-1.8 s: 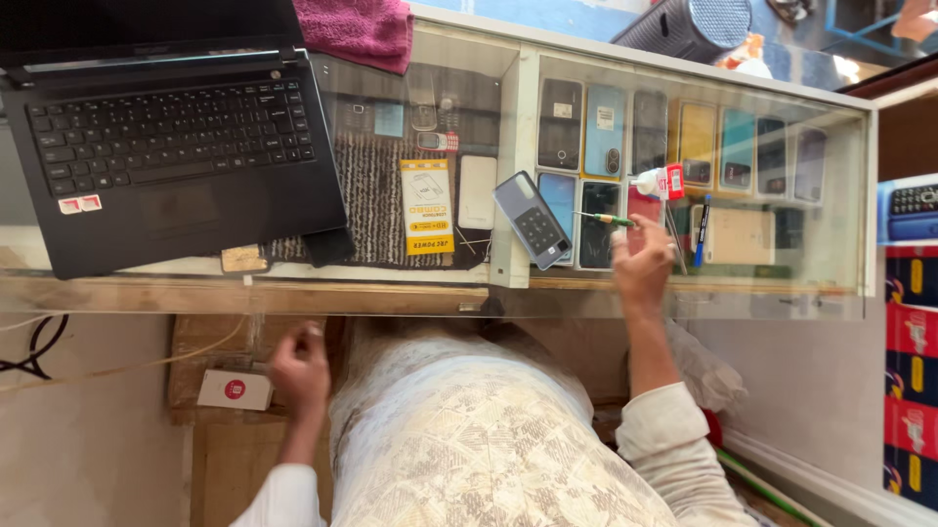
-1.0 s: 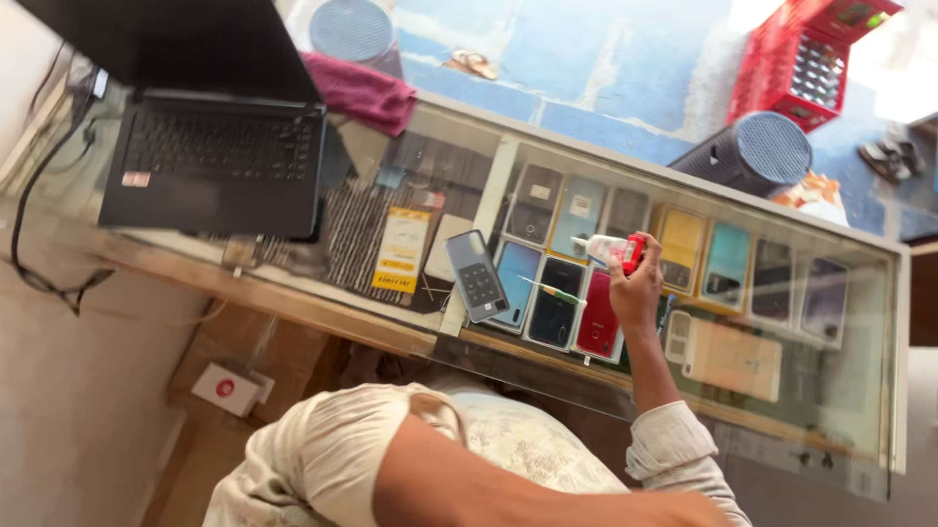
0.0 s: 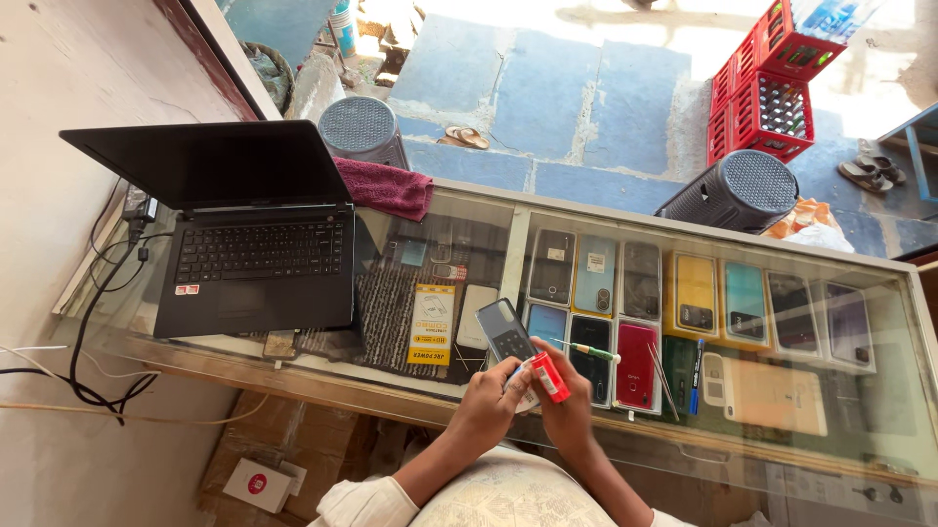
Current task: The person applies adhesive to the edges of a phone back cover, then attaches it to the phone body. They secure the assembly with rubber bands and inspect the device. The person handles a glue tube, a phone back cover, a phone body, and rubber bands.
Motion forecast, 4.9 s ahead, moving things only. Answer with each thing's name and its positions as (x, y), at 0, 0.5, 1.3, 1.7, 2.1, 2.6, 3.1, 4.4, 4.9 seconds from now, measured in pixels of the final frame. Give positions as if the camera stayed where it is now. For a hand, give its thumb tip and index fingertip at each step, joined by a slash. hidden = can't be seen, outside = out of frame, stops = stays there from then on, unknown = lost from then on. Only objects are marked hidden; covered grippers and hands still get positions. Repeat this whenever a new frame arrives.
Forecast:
white and red glue tube: (539, 381) (527, 379) (534, 379) (522, 388) (518, 390) (517, 398) (508, 400) (499, 403) (496, 402)
small white glue cap: hidden hidden (518, 426) (513, 435) (516, 439) (510, 446) (486, 449) (478, 452) (475, 446)
left hand: (531, 371)/(529, 381) (533, 364)/(536, 370) (532, 366)/(537, 351) (521, 353)/(524, 356) (514, 355)/(515, 360) (514, 355)/(517, 358) (518, 360)/(517, 354) (509, 364)/(507, 362) (504, 361)/(506, 364)
right hand: (530, 373)/(531, 346) (534, 373)/(535, 337) (545, 356)/(547, 332) (530, 366)/(523, 330) (529, 372)/(521, 334) (524, 372)/(510, 344) (524, 373)/(527, 357) (516, 370)/(514, 370) (512, 375)/(510, 365)

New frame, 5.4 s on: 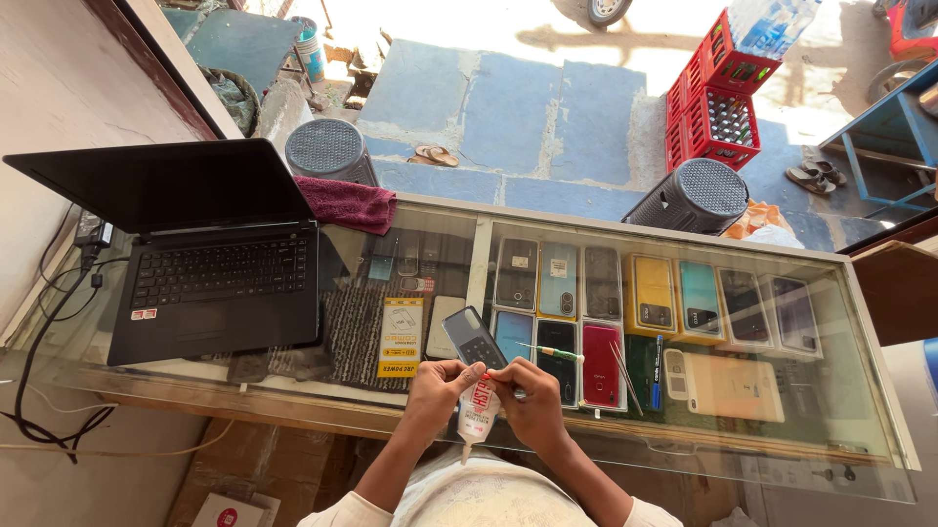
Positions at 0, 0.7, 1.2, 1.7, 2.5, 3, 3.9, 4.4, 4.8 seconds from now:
white and red glue tube: (478, 408) (486, 415) (486, 407) (492, 407) (488, 413) (488, 414) (515, 389) (503, 398) (508, 399)
small white glue cap: (466, 452) (468, 456) (472, 444) (480, 439) hidden hidden (484, 388) (480, 388) (476, 389)
left hand: (481, 368)/(482, 383) (489, 390)/(489, 385) (485, 373)/(490, 391) (490, 388)/(495, 385) (498, 397)/(497, 397) (499, 389)/(496, 401) (493, 396)/(496, 378) (481, 386)/(473, 397) (485, 394)/(480, 398)
right hand: (490, 381)/(492, 377) (496, 392)/(496, 395) (493, 388)/(501, 389) (501, 390)/(499, 394) (494, 408)/(506, 420) (496, 407)/(490, 423) (522, 381)/(500, 400) (500, 402)/(490, 417) (506, 400)/(492, 415)

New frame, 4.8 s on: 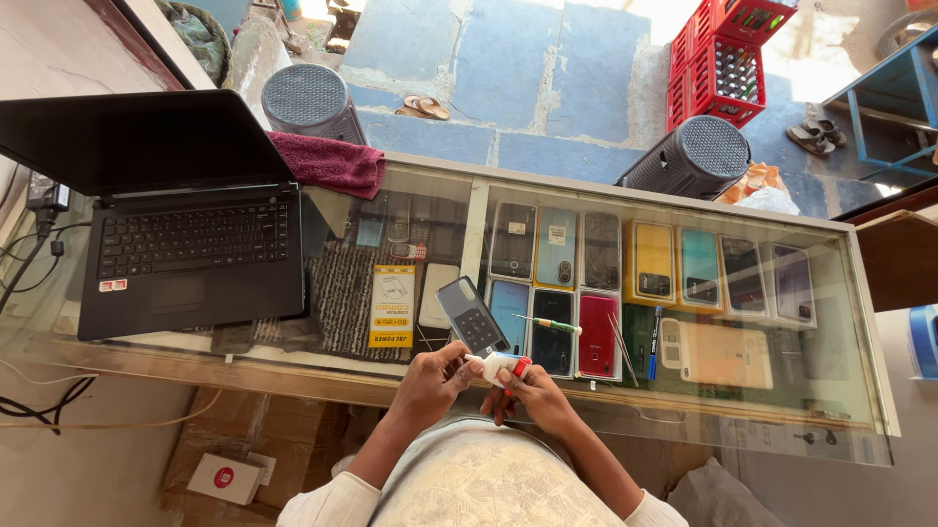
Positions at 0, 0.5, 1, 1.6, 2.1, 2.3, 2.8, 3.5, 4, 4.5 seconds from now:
white and red glue tube: (503, 369) (498, 375) (499, 373) (501, 371) (502, 369) (502, 370) (598, 356) (579, 380) (519, 356) (520, 343)
small white glue cap: (471, 359) hidden hidden hidden (473, 361) (469, 356) (492, 338) (523, 314) stops
left hand: (480, 365)/(474, 368) (479, 348)/(472, 363) (474, 363)/(479, 361) (475, 365)/(477, 358) (473, 346)/(457, 377) (473, 342)/(456, 375) (372, 305)/(379, 320) (533, 309)/(530, 304) (461, 299)/(438, 264) (473, 282)/(462, 276)
right hand: (501, 369)/(486, 384) (493, 377)/(480, 391) (498, 372)/(478, 382) (500, 368)/(480, 377) (498, 378)/(486, 385) (501, 381)/(501, 379) (595, 361)/(572, 372) (572, 384)/(550, 381) (509, 351)/(488, 346) (511, 333)/(487, 335)

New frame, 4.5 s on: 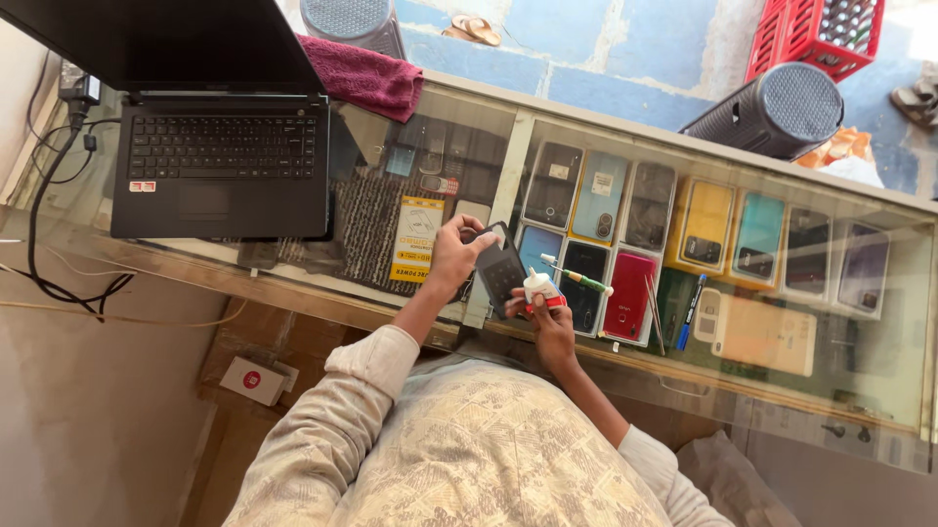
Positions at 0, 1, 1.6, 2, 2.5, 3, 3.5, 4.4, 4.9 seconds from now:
white and red glue tube: (542, 293) (571, 274) (520, 298) (514, 297) (505, 302) (504, 306) (502, 307) (513, 300) (514, 298)
dark grey phone back cover: (501, 269) (470, 308) (436, 296) (436, 308) (440, 323) (438, 327) (438, 328) (438, 338) (434, 344)
left hand: (501, 224)/(490, 216) (438, 220)/(521, 212) (436, 236)/(538, 219) (418, 244)/(535, 222) (403, 250)/(527, 223) (399, 255)/(526, 224) stops
right hand: (534, 281)/(509, 281) (561, 286)/(551, 267) (500, 318)/(508, 308) (499, 309)/(498, 296) (491, 313)/(491, 297) (487, 317)/(489, 303) (488, 317)/(491, 307) (493, 312)/(497, 303) (497, 309)/(500, 298)

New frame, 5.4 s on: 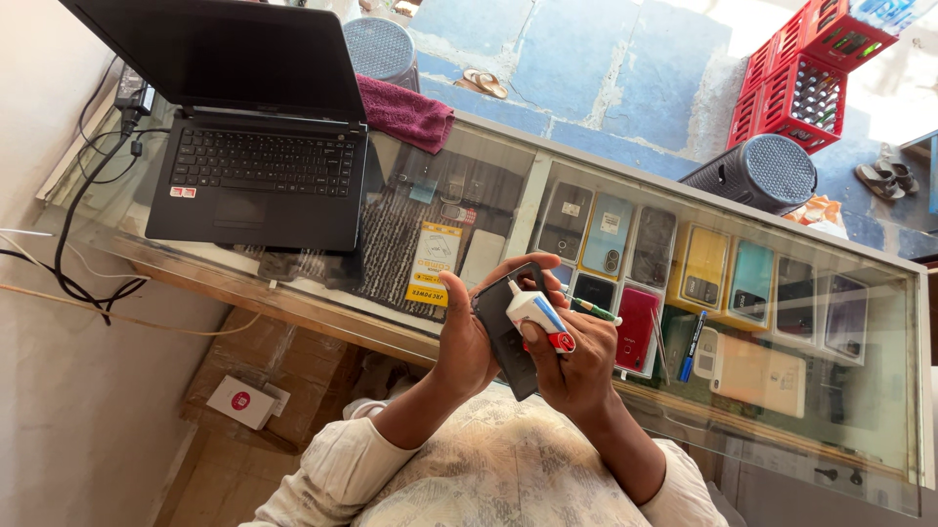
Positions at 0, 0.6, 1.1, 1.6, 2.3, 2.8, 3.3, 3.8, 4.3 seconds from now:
dark grey phone back cover: (513, 329) (512, 333) (511, 337) (509, 334) (505, 326) (500, 325) (498, 323) (496, 321) (492, 317)
left hand: (433, 273)/(547, 257) (431, 279)/(544, 259) (429, 284)/(540, 263) (429, 283)/(537, 262) (422, 279)/(534, 256) (438, 266)/(525, 251) (438, 268)/(520, 246) (431, 267)/(513, 244) (425, 265)/(506, 240)

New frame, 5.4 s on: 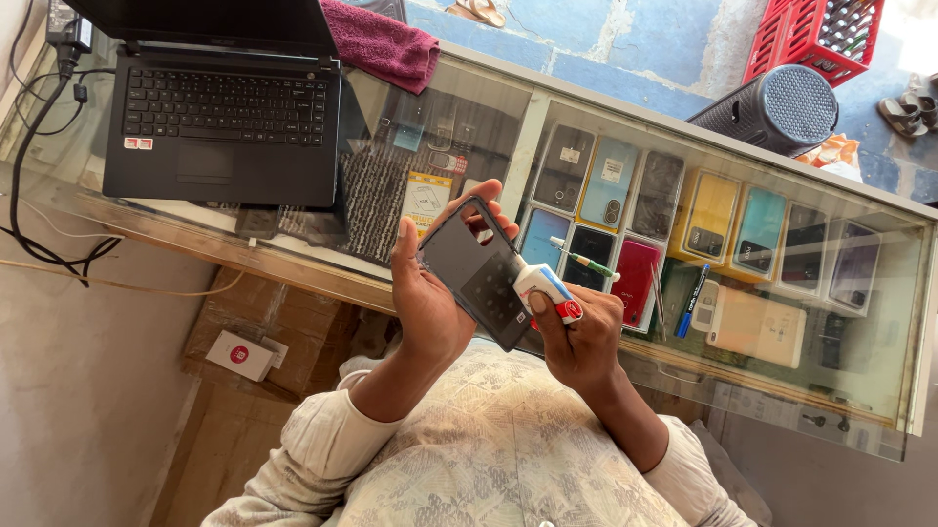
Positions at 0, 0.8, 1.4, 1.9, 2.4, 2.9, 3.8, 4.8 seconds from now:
white and red glue tube: (545, 290) (545, 297) (546, 300) (549, 303) (551, 307) (553, 310) stops
dark grey phone back cover: (478, 272) (469, 271) (466, 270) (466, 266) (464, 264) (465, 265) (463, 258) (455, 255)
left hand: (399, 217)/(490, 188) (386, 216)/(478, 187) (380, 215)/(473, 184) (377, 211)/(471, 181) (372, 212)/(469, 181) (370, 213)/(468, 181) (361, 208)/(460, 174) (348, 211)/(449, 173)
right hand: (531, 293)/(531, 306) (531, 299)/(528, 302) (532, 301)/(529, 306) (536, 302)/(532, 309) (538, 305)/(535, 314) (541, 309)/(537, 318) (548, 310)/(544, 319) (546, 316)/(545, 329)

